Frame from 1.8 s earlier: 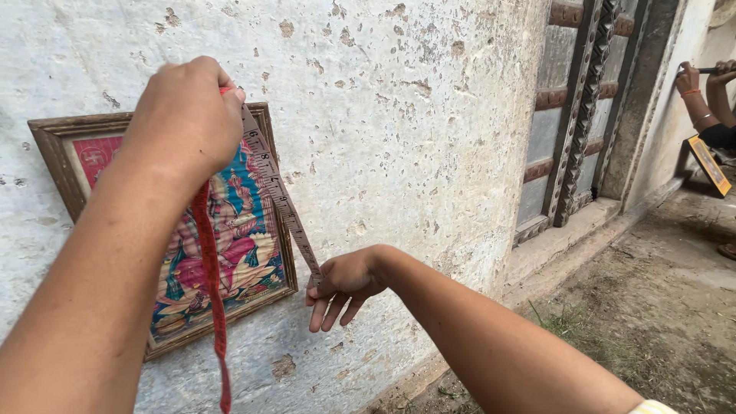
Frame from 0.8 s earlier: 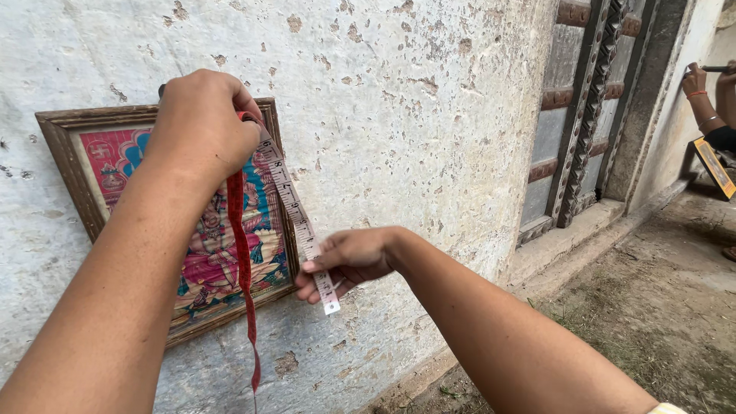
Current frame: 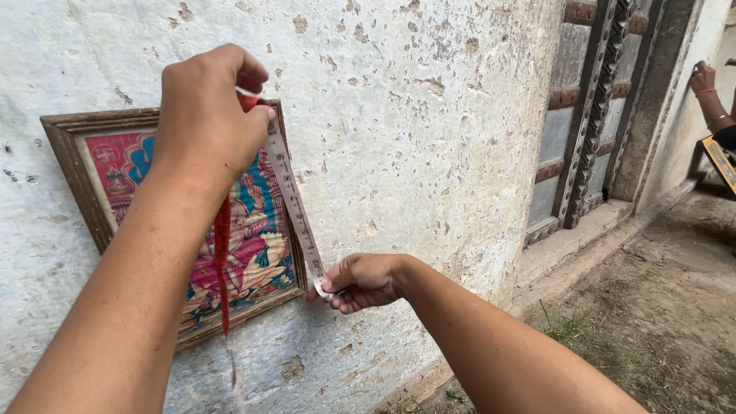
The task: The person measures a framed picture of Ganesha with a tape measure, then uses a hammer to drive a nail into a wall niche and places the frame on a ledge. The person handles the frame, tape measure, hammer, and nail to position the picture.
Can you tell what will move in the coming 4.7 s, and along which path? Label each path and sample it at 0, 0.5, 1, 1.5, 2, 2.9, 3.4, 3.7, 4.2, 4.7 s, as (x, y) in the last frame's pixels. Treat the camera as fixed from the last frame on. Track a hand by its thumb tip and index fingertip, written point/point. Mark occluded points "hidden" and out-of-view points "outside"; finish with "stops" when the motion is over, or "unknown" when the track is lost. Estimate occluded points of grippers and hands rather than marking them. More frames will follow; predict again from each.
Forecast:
red and white tape measure: (262, 120) (267, 103) (256, 106) (239, 134) (110, 217) (214, 258) (151, 254) (129, 269) (115, 276) (101, 283)
left hand: (268, 106)/(260, 81) (269, 92)/(269, 70) (258, 101)/(261, 80) (238, 114)/(233, 94) (100, 212)/(93, 208) (251, 211)/(243, 230) (214, 225)/(201, 252) (164, 255)/(146, 271) (148, 262)/(113, 263) (130, 267)/(104, 265)
right hand: (323, 285)/(318, 297) (318, 296)/(316, 295) (316, 294)/(320, 292) (327, 292)/(331, 293) (340, 246)/(343, 252) (220, 182)/(217, 188) (260, 218)/(280, 220) (270, 228)/(294, 229) (282, 216)/(303, 222) (279, 217)/(301, 223)

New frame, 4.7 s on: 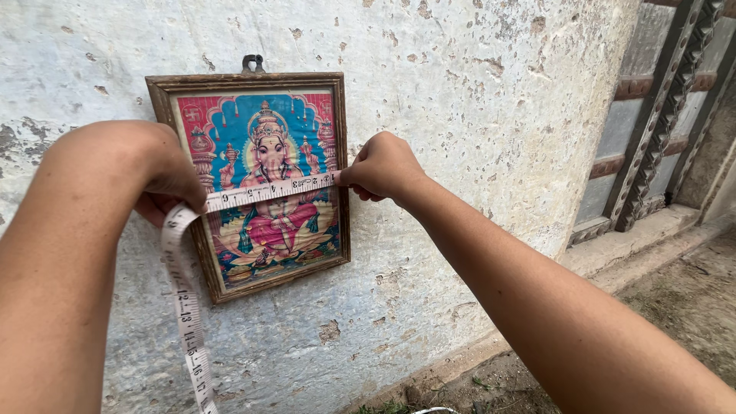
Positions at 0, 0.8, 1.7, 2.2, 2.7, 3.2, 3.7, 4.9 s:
red and white tape measure: (182, 219) (189, 216) (195, 231) (292, 267) (305, 278) (304, 289) (302, 289) (310, 286)
left hand: (205, 207)/(183, 203) (198, 206)/(179, 210) (208, 214)/(186, 229) (294, 252)/(283, 283) (308, 270)/(299, 295) (303, 280)/(306, 299) (301, 274)/(305, 294) (310, 275)/(309, 298)
right hand: (338, 179)/(357, 187) (340, 180)/(359, 186) (336, 137)/(358, 143) (296, 99)/(310, 96) (286, 105)/(299, 103) (292, 90)/(306, 90) (292, 87)/(304, 87) (280, 85)/(290, 84)

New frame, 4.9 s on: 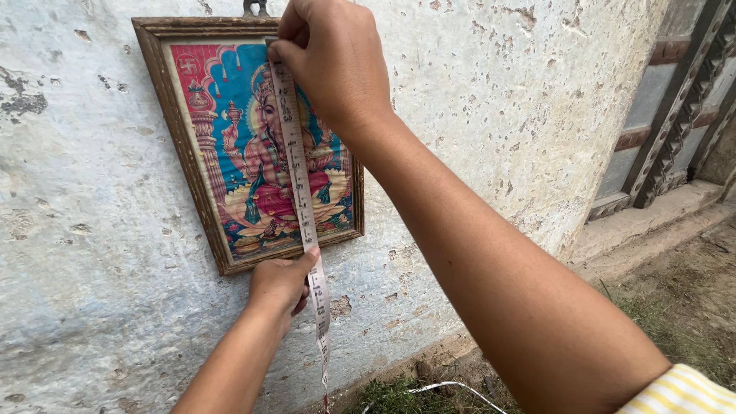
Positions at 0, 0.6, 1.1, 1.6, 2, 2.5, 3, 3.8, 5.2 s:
red and white tape measure: (314, 262) (338, 191) (421, 136) (380, 123) (313, 93) (84, 137) outside outside outside
left hand: (314, 251)/(313, 275) (358, 145)/(349, 163) outside outside/(371, 33) outside/(281, 43) (13, 143)/outside outside outside outside
right hand: (276, 43)/(286, 40) (370, 121)/(360, 110) (391, 70)/(386, 78) (391, 63)/(367, 80) outside/(269, 45) (223, 141)/(223, 170) (44, 233)/(64, 243) outside outside

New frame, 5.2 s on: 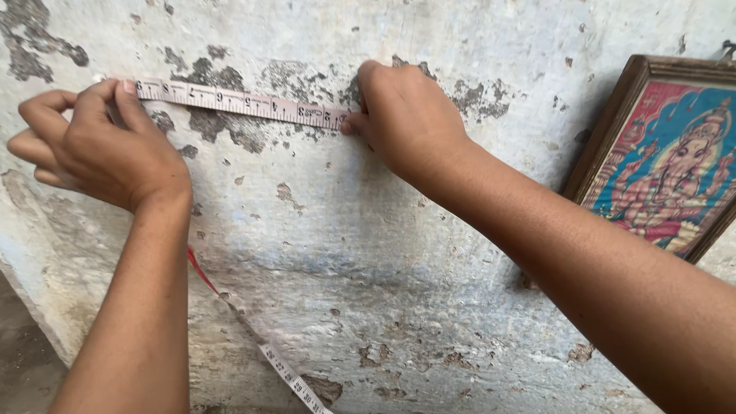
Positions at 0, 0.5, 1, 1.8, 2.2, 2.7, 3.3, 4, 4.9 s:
red and white tape measure: (173, 92) (236, 117) (248, 119) (142, 89) (226, 111) (249, 117) (222, 231) (213, 233) (307, 57)
left hand: (122, 93)/(124, 100) (195, 117)/(152, 114) unknown
right hand: (342, 127)/(375, 111) (330, 133)/(350, 110) (336, 134)/(363, 122) (339, 127)/(360, 114) (317, 58)/(327, 50) (236, 47)/(237, 44) (238, 56)/(248, 58) (227, 50)/(231, 48) (294, 82)/(312, 57)

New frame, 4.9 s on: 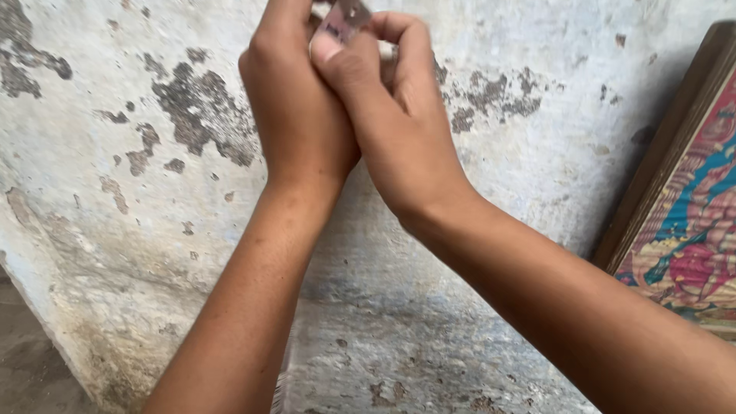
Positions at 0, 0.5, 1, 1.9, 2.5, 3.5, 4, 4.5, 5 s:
red and white tape measure: (339, 25) (506, 370) outside outside outside outside outside outside outside
left hand: (353, 16)/(344, 29) (566, 142)/(534, 190) outside (644, 377)/outside (632, 389)/outside (591, 352)/outside outside outside outside
right hand: (320, 48)/(346, 29) (425, 287)/(420, 280) outside outside outside outside outside outside outside

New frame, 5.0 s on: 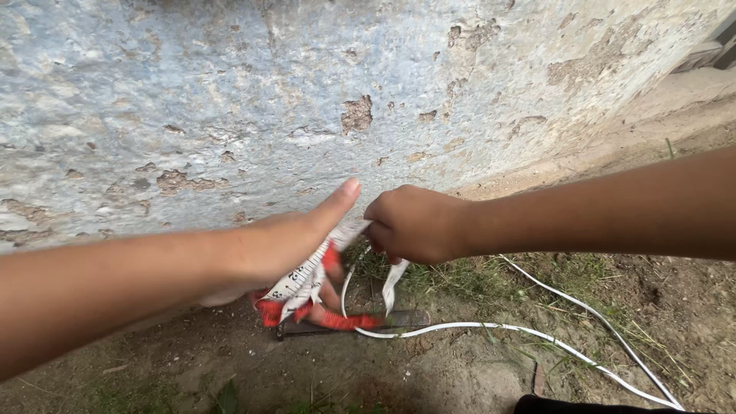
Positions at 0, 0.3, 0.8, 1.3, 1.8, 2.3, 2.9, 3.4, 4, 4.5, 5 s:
red and white tape measure: (308, 276) (313, 249) (284, 279) (295, 232) (288, 266) (297, 254) (282, 254) (310, 261) (320, 234) (389, 267) hidden
left hand: (340, 186)/(331, 239) (310, 153)/(324, 206) (327, 202)/(312, 292) (309, 193)/(306, 210) (332, 182)/(312, 286) (323, 163)/(335, 252) (314, 213)/(321, 238) (342, 256)/(339, 269) (325, 227)/(328, 217) (335, 250)/(339, 214) (340, 259)/(330, 250)
right hand: (366, 235)/(384, 255) (318, 341)/(344, 374) (348, 259)/(366, 279) (325, 357)/(339, 371) (354, 258)/(364, 263) (333, 234)/(336, 227) (317, 280)/(306, 231) (331, 272)/(316, 221) (330, 255)/(339, 233) (420, 254)/(420, 249) (586, 136)/(620, 120)

